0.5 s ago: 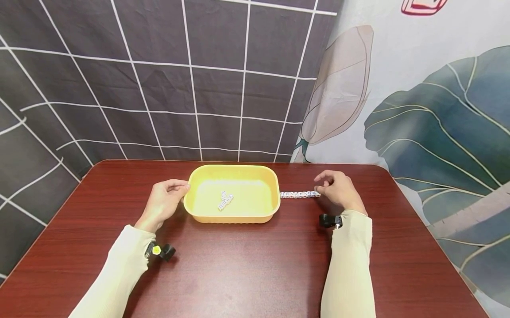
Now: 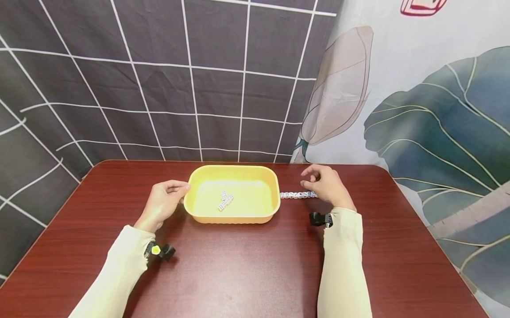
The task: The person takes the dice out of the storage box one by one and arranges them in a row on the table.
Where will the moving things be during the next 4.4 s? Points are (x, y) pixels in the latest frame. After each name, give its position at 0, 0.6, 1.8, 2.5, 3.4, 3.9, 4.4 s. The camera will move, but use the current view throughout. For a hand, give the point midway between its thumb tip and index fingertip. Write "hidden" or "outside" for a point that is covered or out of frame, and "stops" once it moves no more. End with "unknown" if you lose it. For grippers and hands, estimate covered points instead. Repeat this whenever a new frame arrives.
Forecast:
small white die: (231, 197) (231, 197) (231, 197) (231, 197) (232, 199) (236, 195) (240, 191)
right hand: (307, 180) (287, 178) (248, 188) (239, 199) (237, 201) (239, 199) (243, 195)

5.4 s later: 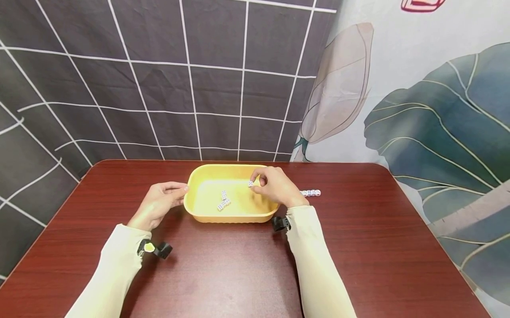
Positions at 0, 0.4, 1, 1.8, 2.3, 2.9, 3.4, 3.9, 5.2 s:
small white die: (250, 184) (257, 181) (269, 178) (290, 174) (302, 175) (314, 178) (321, 182) (325, 188) (323, 192)
right hand: (254, 187) (260, 185) (273, 181) (294, 178) (306, 178) (319, 181) (326, 186) (331, 191) (329, 193)

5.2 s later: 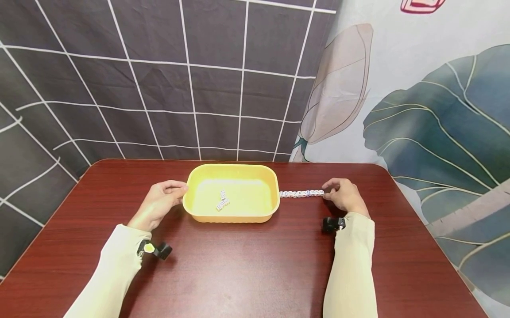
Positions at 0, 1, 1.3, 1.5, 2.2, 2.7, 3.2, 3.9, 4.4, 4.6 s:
right hand: (328, 193) (312, 176) (299, 175) (290, 175) (265, 178) (245, 186) (236, 196) (230, 204) (233, 202) (235, 200)

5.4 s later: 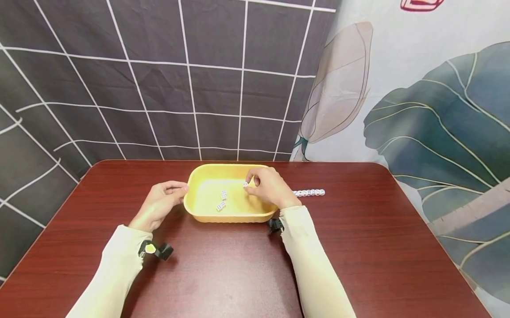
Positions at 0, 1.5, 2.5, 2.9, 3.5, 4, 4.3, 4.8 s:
small white die: (245, 185) (284, 171) (308, 172) (317, 174) (327, 181) (330, 185) (329, 189) (326, 191)
right hand: (249, 188) (289, 175) (313, 175) (322, 178) (331, 183) (335, 188) (334, 192) (332, 193)

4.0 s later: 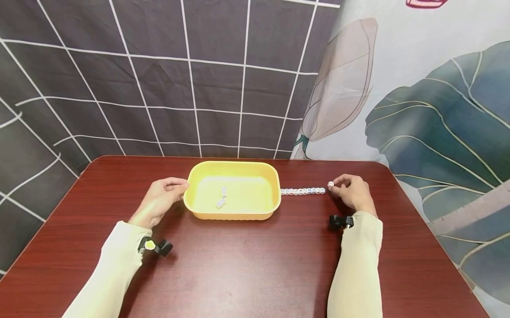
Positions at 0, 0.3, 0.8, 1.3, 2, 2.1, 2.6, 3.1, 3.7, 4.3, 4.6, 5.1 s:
right hand: (335, 187) (335, 191) (332, 192) (333, 192) (328, 182) (325, 180) (314, 173) (299, 170) (279, 173) (253, 180) (243, 186) (232, 196)

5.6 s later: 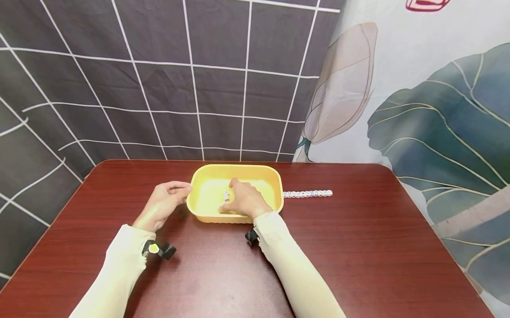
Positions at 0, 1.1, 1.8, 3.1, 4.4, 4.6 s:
small white die: (227, 193) (232, 194) (234, 198) (242, 192) (264, 180) (268, 178)
right hand: (227, 200) (233, 200) (240, 200) (245, 196) (268, 184) (272, 182)

